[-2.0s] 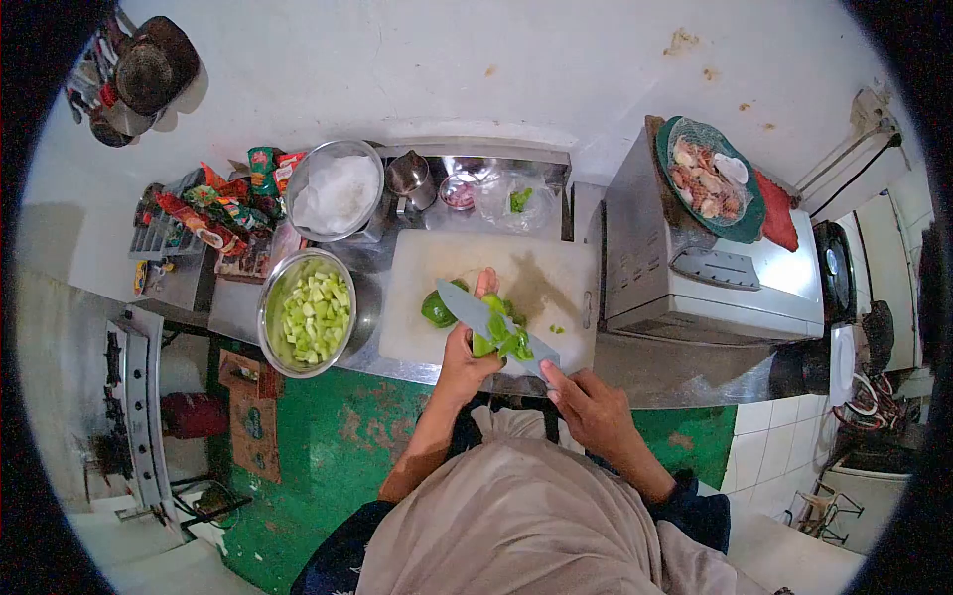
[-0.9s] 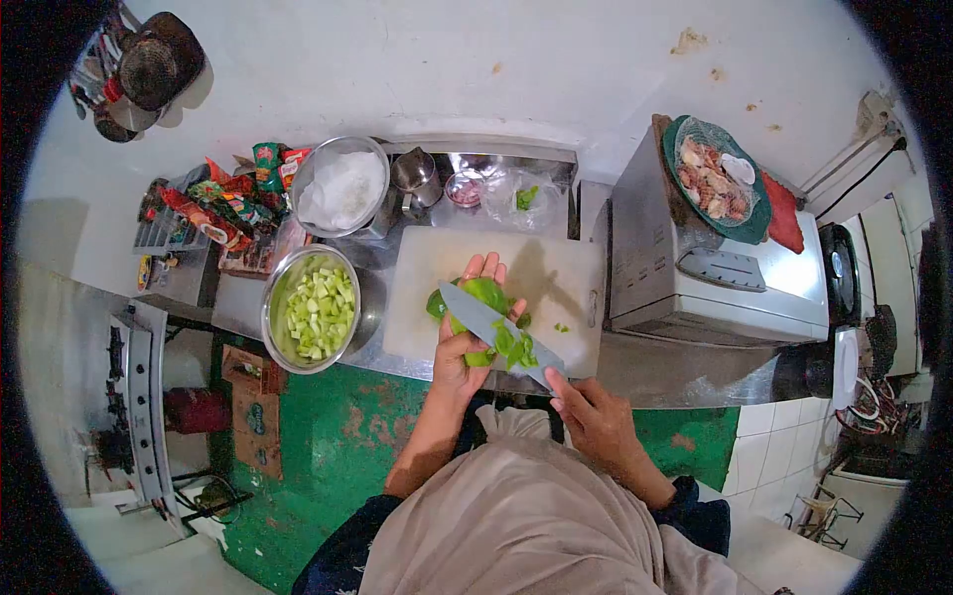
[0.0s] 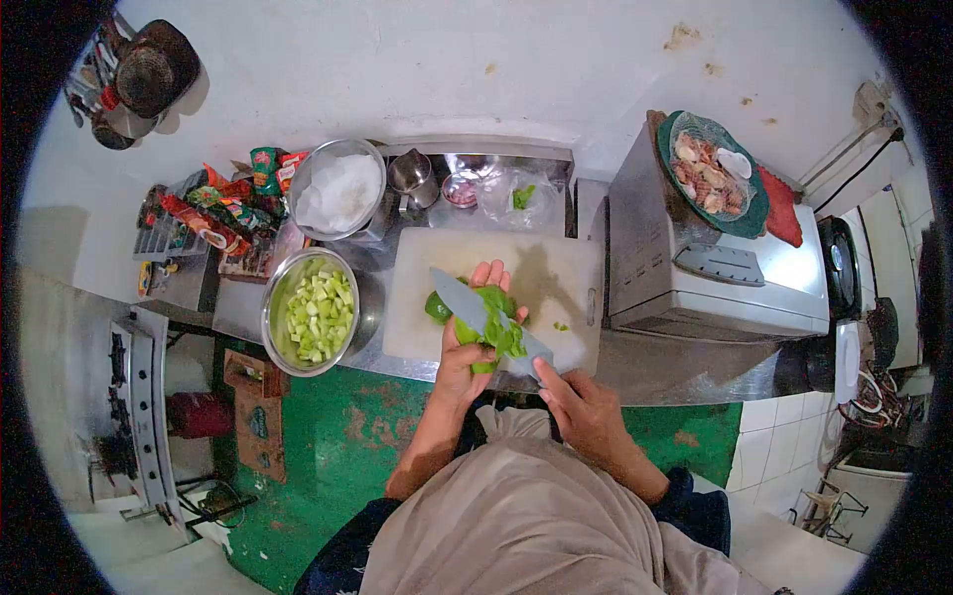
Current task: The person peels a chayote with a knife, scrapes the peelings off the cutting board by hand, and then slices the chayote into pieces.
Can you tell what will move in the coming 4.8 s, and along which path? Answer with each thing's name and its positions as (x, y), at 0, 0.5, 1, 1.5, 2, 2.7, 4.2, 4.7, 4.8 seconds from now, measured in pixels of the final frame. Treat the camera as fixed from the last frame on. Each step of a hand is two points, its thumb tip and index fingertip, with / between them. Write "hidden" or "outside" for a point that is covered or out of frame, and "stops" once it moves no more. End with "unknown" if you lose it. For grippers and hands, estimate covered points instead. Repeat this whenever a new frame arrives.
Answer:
large kitchen knife: (493, 323) (522, 298) (507, 329) (502, 324) (489, 304) (495, 321) (497, 298) (499, 298) (505, 289)
green chayote half: (484, 326) (492, 327) (485, 310) (483, 310) (482, 319) (474, 306) (478, 316) stops
left hand: (494, 355)/(484, 264) (504, 358)/(495, 275) (502, 334)/(486, 272) (504, 328)/(483, 275) (506, 337)/(481, 283) (495, 321)/(469, 287) (499, 335)/(481, 290) stops
right hand: (545, 398)/(539, 363) (558, 372)/(555, 334) (560, 402)/(554, 367) (550, 400)/(546, 365) (531, 387)/(530, 348) (543, 402)/(540, 366) (541, 384)/(540, 343) (543, 378)/(540, 338) (546, 370)/(545, 333)

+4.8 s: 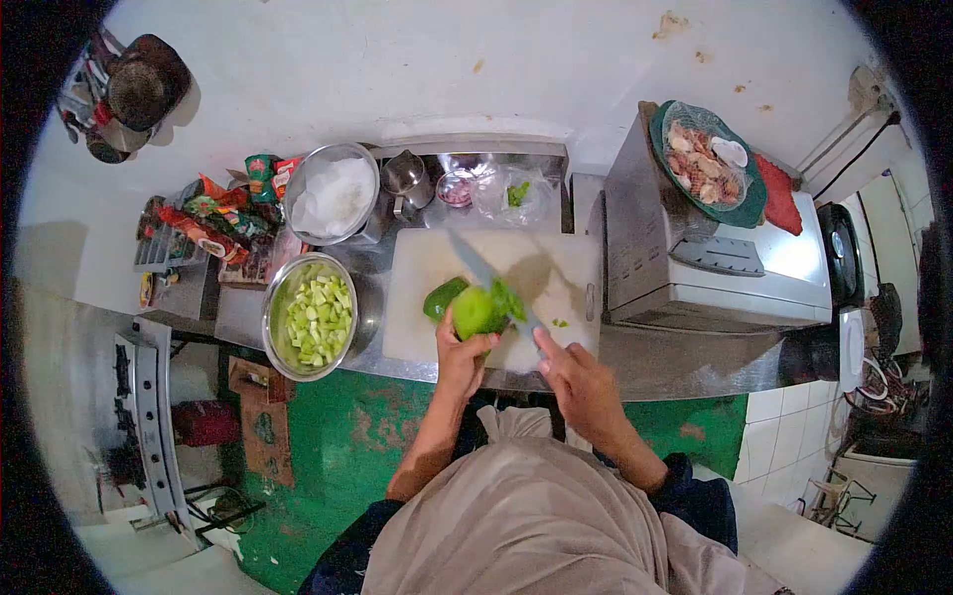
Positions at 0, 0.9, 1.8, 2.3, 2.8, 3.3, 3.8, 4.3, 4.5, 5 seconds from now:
large kitchen knife: (499, 289) (502, 312) (504, 316) (505, 306) (525, 290) (486, 277) (441, 292) (421, 287) (416, 282) (414, 258)
green chayote half: (476, 314) (475, 311) (481, 315) (488, 321) (482, 305) (442, 275) (414, 247) (394, 248) (398, 254) (415, 252)
left hand: (495, 336)/(477, 291) (497, 328)/(471, 287) (500, 333)/(477, 296) (509, 335)/(485, 300) (494, 320)/(478, 279) (401, 249)/(429, 212) (368, 222)/(395, 196) (351, 233)/(371, 202) (355, 239)/(374, 207) (376, 241)/(394, 204)
right hand: (543, 368)/(540, 331) (558, 391)/(549, 356) (557, 400)/(553, 362) (553, 391)/(552, 352) (564, 365)/(559, 333) (533, 373)/(530, 330) (496, 385)/(486, 343) (472, 378)/(461, 338) (464, 372)/(454, 332) (461, 352)/(451, 309)

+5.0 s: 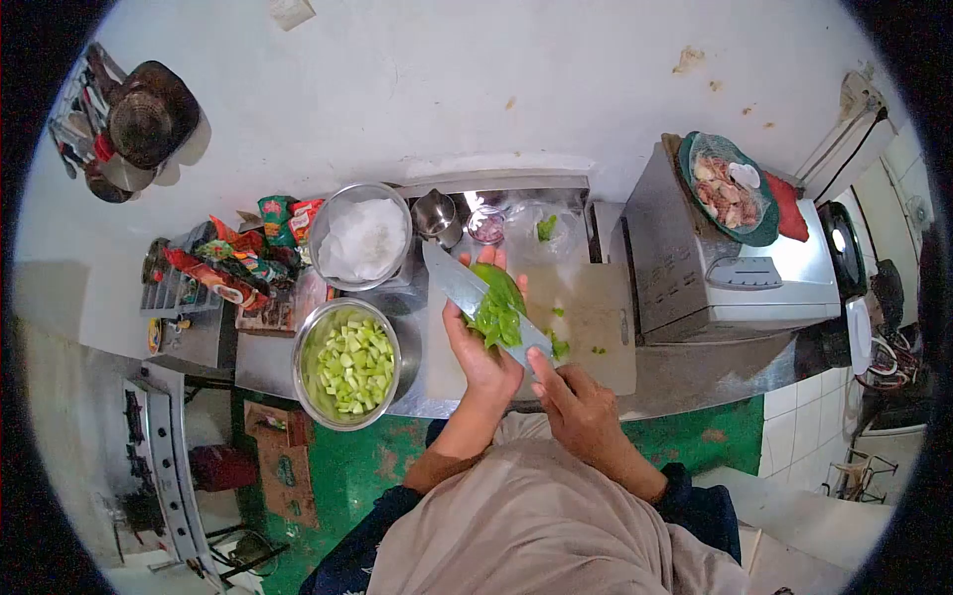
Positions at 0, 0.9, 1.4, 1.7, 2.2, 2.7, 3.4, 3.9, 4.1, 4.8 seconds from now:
large kitchen knife: (488, 306) (500, 310) (507, 313) (513, 314) (518, 307) (517, 309) (525, 325) (515, 338) (512, 332) (517, 302)
green chayote half: (493, 302) (493, 305) (497, 311) (494, 313) (504, 321) (497, 321) (497, 318) (499, 313) (499, 313) (511, 326)
left hand: (453, 293)/(464, 253) (449, 284)/(464, 248) (458, 290)/(473, 252) (458, 288)/(477, 251) (475, 294)/(493, 258) (465, 293)/(484, 257) (461, 295)/(479, 260) (457, 294)/(477, 259) (460, 293)/(477, 259) (484, 292)/(497, 261)
right hand: (540, 392)/(534, 354) (548, 394)/(542, 357) (551, 399)/(547, 362) (555, 403)/(555, 363) (558, 395)/(558, 356) (555, 397)/(555, 357) (570, 404)/(566, 367) (565, 420)/(561, 380) (563, 413)/(559, 376) (559, 387)/(557, 349)

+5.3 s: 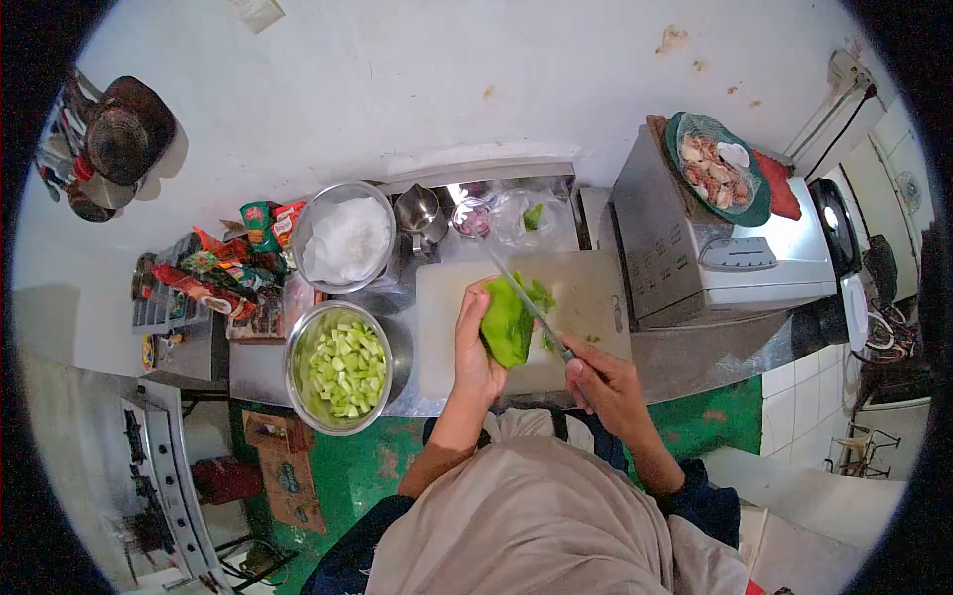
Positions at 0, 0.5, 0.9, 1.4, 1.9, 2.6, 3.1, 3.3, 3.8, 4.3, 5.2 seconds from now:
large kitchen knife: (530, 306) (511, 323) (511, 319) (543, 293) (534, 322) (532, 324) (533, 309) (549, 294) (523, 329) (511, 326) (516, 312)
green chayote half: (505, 323) (487, 326) (484, 322) (519, 323) (505, 315) (497, 308) (508, 321) (523, 324) (496, 315) (484, 313) (494, 322)
left hand: (478, 291)/(496, 281) (475, 305)/(472, 285) (494, 309)/(473, 289) (527, 318)/(510, 292) (508, 310)/(494, 289) (507, 301)/(494, 285) (526, 322)/(504, 297) (536, 323)/(517, 298) (483, 297)/(478, 277) (474, 299)/(466, 288) (490, 309)/(479, 287)
right hand: (570, 368)/(559, 336) (564, 404)/(559, 364) (560, 402)/(556, 364) (579, 371)/(581, 334) (588, 404)/(584, 368) (587, 407)/(582, 369) (575, 397)/(575, 356) (586, 380)/(585, 340) (575, 408)/(571, 373) (556, 411)/(556, 374) (554, 396)/(554, 358)

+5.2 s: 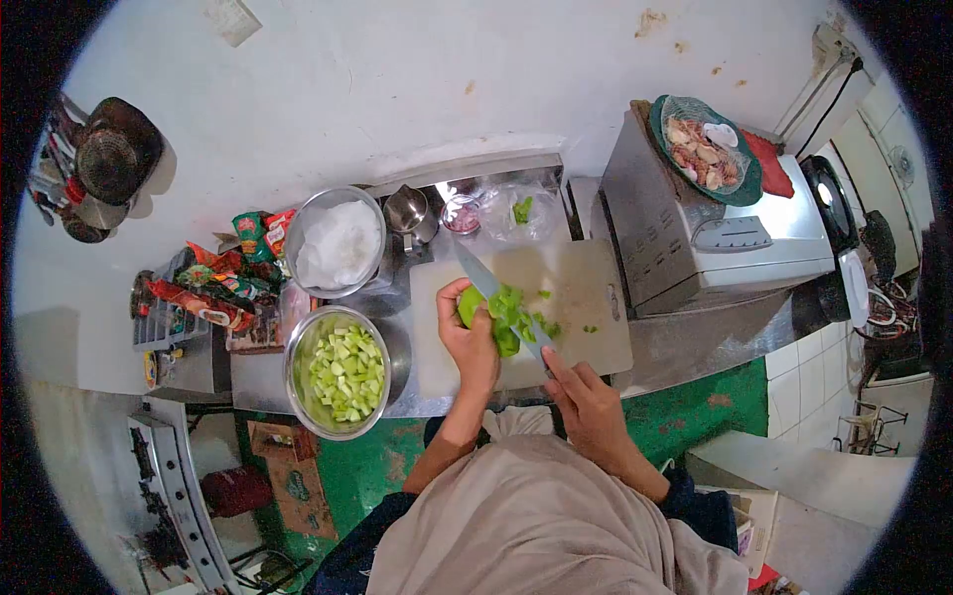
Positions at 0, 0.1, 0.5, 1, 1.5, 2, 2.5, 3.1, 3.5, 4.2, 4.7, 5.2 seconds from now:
large kitchen knife: (506, 305) (508, 308) (521, 307) (542, 292) (544, 335) (542, 336) (558, 314) (536, 347) (535, 327) (541, 338) (574, 300) (580, 313)
green chayote half: (485, 317) (481, 315) (493, 315) (521, 322) (506, 326) (512, 337) (519, 341) (506, 338) (519, 349) (513, 343) (529, 363) (570, 368)
left hand: (481, 304)/(468, 283) (478, 302)/(467, 280) (495, 301)/(482, 282) (512, 301)/(504, 280) (480, 292)/(499, 279) (493, 300)/(512, 293) (516, 314)/(522, 288) (492, 302)/(502, 293) (514, 319)/(516, 293) (501, 312)/(513, 298) (540, 356)/(538, 306) (580, 381)/(602, 325)
right hand: (550, 388)/(547, 349) (553, 392)/(549, 354) (562, 391)/(562, 352) (582, 375)/(582, 337) (602, 407)/(598, 372) (605, 403)/(600, 370) (608, 393)/(609, 356) (604, 409)/(597, 379) (596, 399)/(591, 365) (606, 405)/(600, 372) (608, 373)/(609, 333) (606, 368)/(614, 339)

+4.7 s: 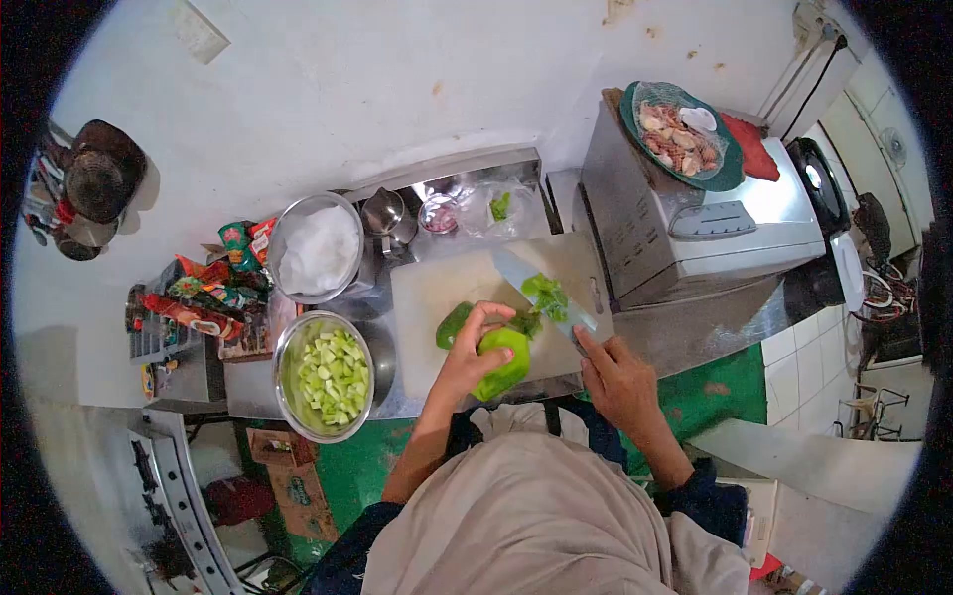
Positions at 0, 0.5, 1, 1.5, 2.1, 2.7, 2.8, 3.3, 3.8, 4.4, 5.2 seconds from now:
large kitchen knife: (545, 296) (556, 308) (572, 337) (592, 321) (553, 261) (563, 202) (559, 194) (573, 191) (488, 336) (492, 330) (500, 307)
green chayote half: (502, 361) (547, 365) (526, 336) (517, 349) (507, 291) (522, 301) (530, 305) (518, 304) (480, 287) (483, 286) (495, 296)
green chayote peelings: (526, 321) (526, 321) (531, 298) (528, 302) (506, 312) (506, 312) (506, 312) (506, 312) (506, 312) (506, 312) hidden
left hand: (511, 354)/(509, 304) (558, 377)/(578, 320) (535, 354)/(550, 300) (527, 339)/(518, 295) (474, 278)/(486, 262) (467, 287)/(519, 263) (483, 291)/(537, 271) (500, 295)/(530, 289) (457, 282)/(476, 285) (461, 287)/(475, 286) (473, 301)/(493, 304)
right hand: (584, 369)/(582, 328) (585, 363)/(591, 334) (594, 380)/(599, 357) (621, 375)/(625, 353) (540, 344)/(565, 301) (563, 292)/(581, 241) (568, 292)/(583, 235) (569, 293)/(589, 244) (554, 400)/(538, 368) (555, 393)/(542, 362) (557, 379)/(548, 343)

